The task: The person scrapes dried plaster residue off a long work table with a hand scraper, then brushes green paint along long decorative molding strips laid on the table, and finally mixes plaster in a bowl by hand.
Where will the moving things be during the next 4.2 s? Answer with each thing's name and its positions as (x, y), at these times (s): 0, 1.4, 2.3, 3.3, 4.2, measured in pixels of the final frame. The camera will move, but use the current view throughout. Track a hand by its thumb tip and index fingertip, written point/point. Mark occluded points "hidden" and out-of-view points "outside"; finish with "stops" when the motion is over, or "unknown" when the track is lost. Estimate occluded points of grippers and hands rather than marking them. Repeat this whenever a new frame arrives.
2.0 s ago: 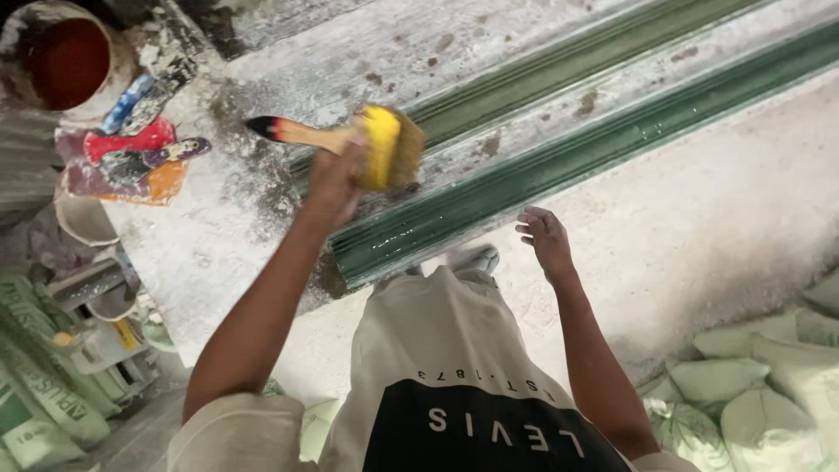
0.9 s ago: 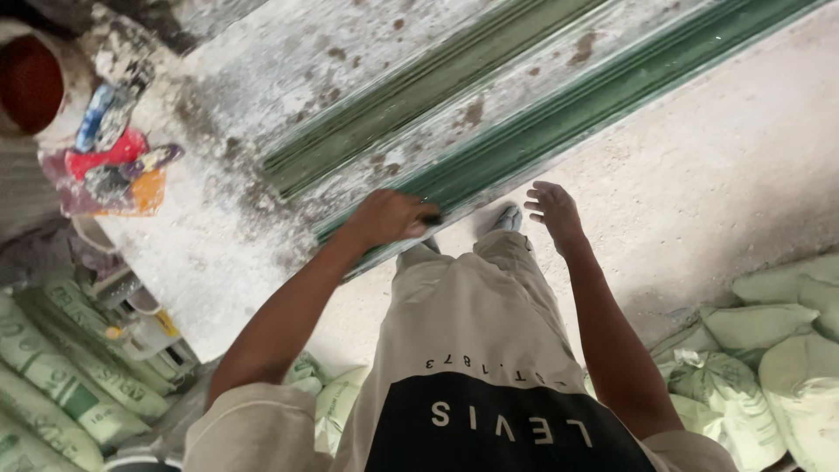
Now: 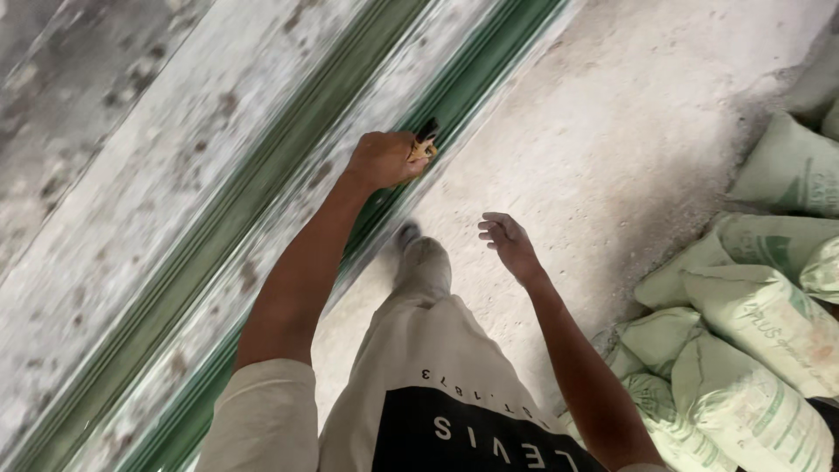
wide paintbrush with yellow ferrule: (422, 148) outside outside outside (315, 180)
left hand: (426, 163)/(408, 156) outside outside outside (320, 194)/(303, 180)
right hand: (492, 225)/(485, 218) outside outside outside (356, 154)/(349, 156)

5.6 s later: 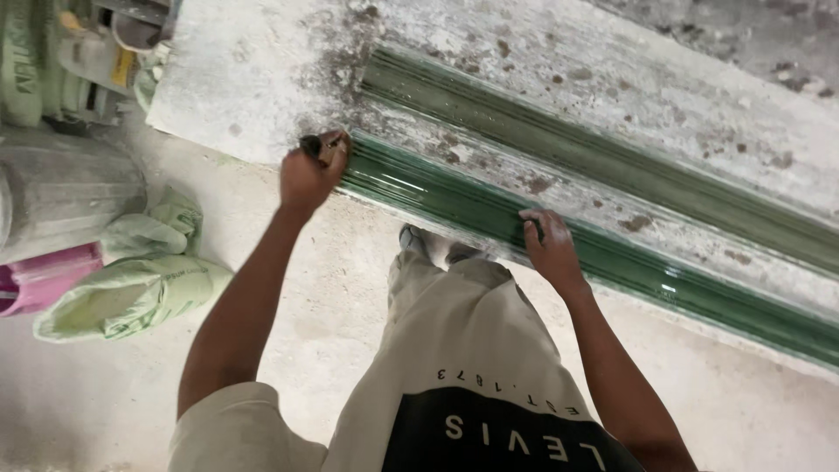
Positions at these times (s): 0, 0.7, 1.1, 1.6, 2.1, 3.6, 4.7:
wide paintbrush with yellow ferrule: (325, 148) (542, 231) (673, 269) (811, 328) outside outside (686, 197)
left hand: (340, 150)/(335, 133) (559, 230)/(557, 217) (694, 275)/(681, 261) (829, 342)/(821, 318) outside outside (676, 206)/(702, 182)
right hand: (528, 224)/(525, 215) (623, 320)/(625, 310) (723, 419)/(729, 414) (779, 455)/(785, 450) outside outside (752, 260)/(737, 256)

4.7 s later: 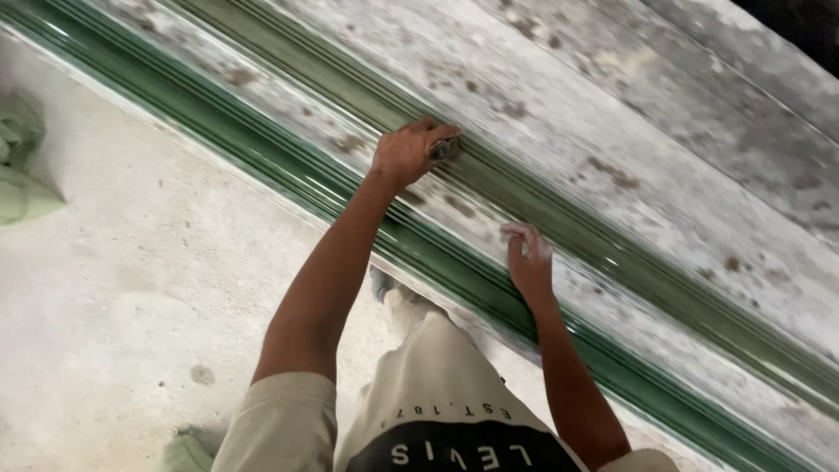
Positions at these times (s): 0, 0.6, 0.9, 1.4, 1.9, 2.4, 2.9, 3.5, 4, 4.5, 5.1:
wide paintbrush with yellow ferrule: (443, 147) (258, 44) outside outside (311, 33) (486, 131) (645, 238) (769, 338) outside outside outside
left hand: (435, 157)/(457, 131) (255, 54)/(271, 19) (172, 10)/outside outside (319, 43)/(331, 41) (504, 149)/(505, 135) (657, 256)/(652, 243) (781, 355)/(762, 342) outside outside outside
right hand: (515, 234)/(506, 230) (361, 163)/(364, 161) (385, 160)/(396, 165) (430, 193)/(449, 194) (416, 199)/(434, 198) (513, 304)/(529, 299) (609, 394)/(622, 389) outside (813, 442)/outside (805, 452)/(829, 457) (815, 448)/outside

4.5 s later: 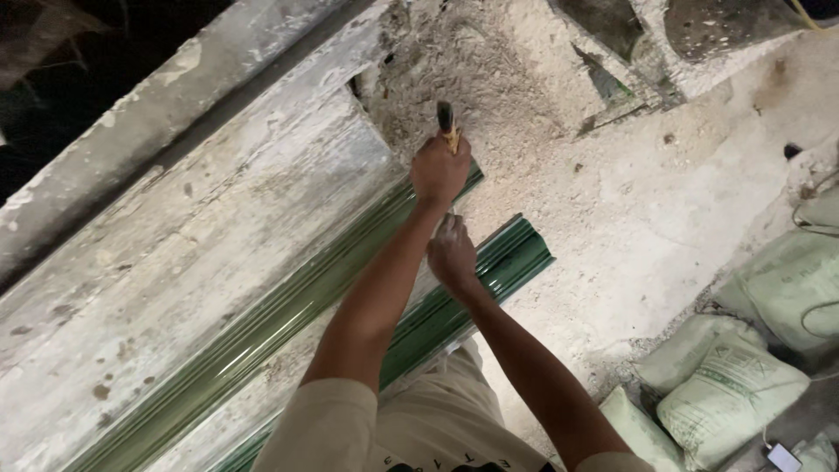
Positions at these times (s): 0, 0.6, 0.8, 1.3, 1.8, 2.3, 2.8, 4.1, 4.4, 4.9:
wide paintbrush with yellow ferrule: (451, 135) (423, 173) (370, 213) (158, 377) outside outside outside outside outside (159, 366)
left hand: (464, 132)/(452, 138) (438, 170)/(424, 150) (382, 211)/(368, 194) (175, 374)/(150, 374) outside outside outside outside outside (173, 362)/(156, 346)
right hand: (428, 241)/(445, 215) (431, 226)/(450, 194) (435, 211)/(466, 179) (327, 296)/(338, 269) outside/(110, 470) outside outside outside outside (358, 429)/(360, 417)

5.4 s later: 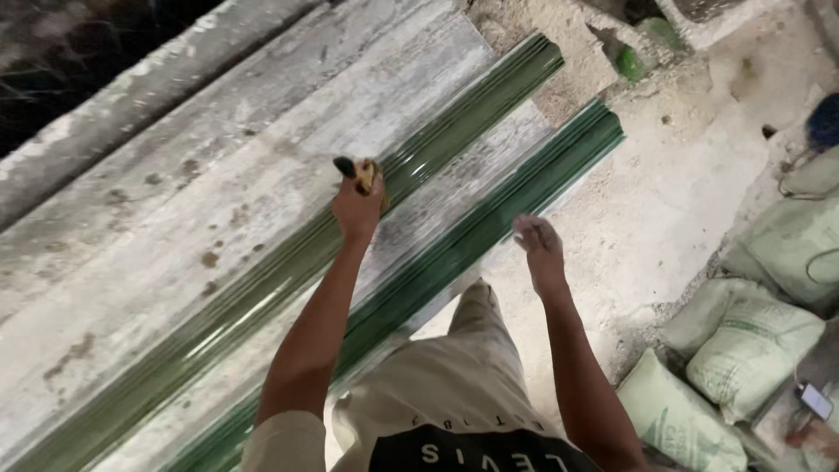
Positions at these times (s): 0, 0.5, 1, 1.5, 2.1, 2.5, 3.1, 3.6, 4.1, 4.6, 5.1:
wide paintbrush with yellow ferrule: (362, 176) (471, 94) (536, 64) (326, 218) (81, 404) outside outside outside outside outside outside
left hand: (381, 173)/(359, 160) (485, 88)/(469, 74) (549, 60)/(534, 73) (334, 212)/(322, 224) (87, 408)/(71, 402) outside outside outside outside outside outside
right hand: (526, 226)/(523, 220) (571, 145)/(565, 139) (587, 163)/(577, 159) (442, 182)/(438, 181) (218, 382)/(218, 375) outside outside outside outside outside outside

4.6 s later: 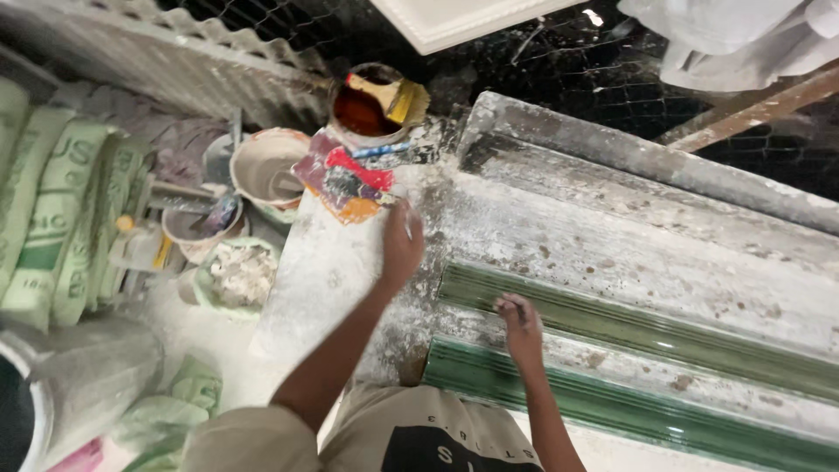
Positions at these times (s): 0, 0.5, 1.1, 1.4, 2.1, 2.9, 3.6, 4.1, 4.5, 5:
plaster-coated mixing bowl: (273, 169) (273, 169) (273, 169) (268, 161) (207, 227) (331, 277) (333, 270) stops
plaster-caked black scraper: (285, 184) (285, 184) (285, 184) (285, 184) (231, 235) (334, 271) (307, 267) (335, 249) (341, 252) (341, 263)
left hand: (417, 208)/(410, 191) (373, 286)/(354, 259) (277, 197)/(278, 209) (280, 185)/(282, 191) (213, 294)/(215, 283) (314, 345)/(311, 326) (289, 283)/(259, 235) (332, 245)/(304, 239) (313, 244)/(323, 226) (333, 253)/(325, 238)
right hand: (509, 304)/(504, 296) (415, 273)/(384, 267) (339, 278)/(335, 251) (337, 281)/(339, 259) (365, 240)/(353, 242) (324, 306)/(351, 250) (319, 280)/(335, 229) (356, 240)/(377, 235) (358, 235)/(342, 238) (363, 244)/(346, 241)

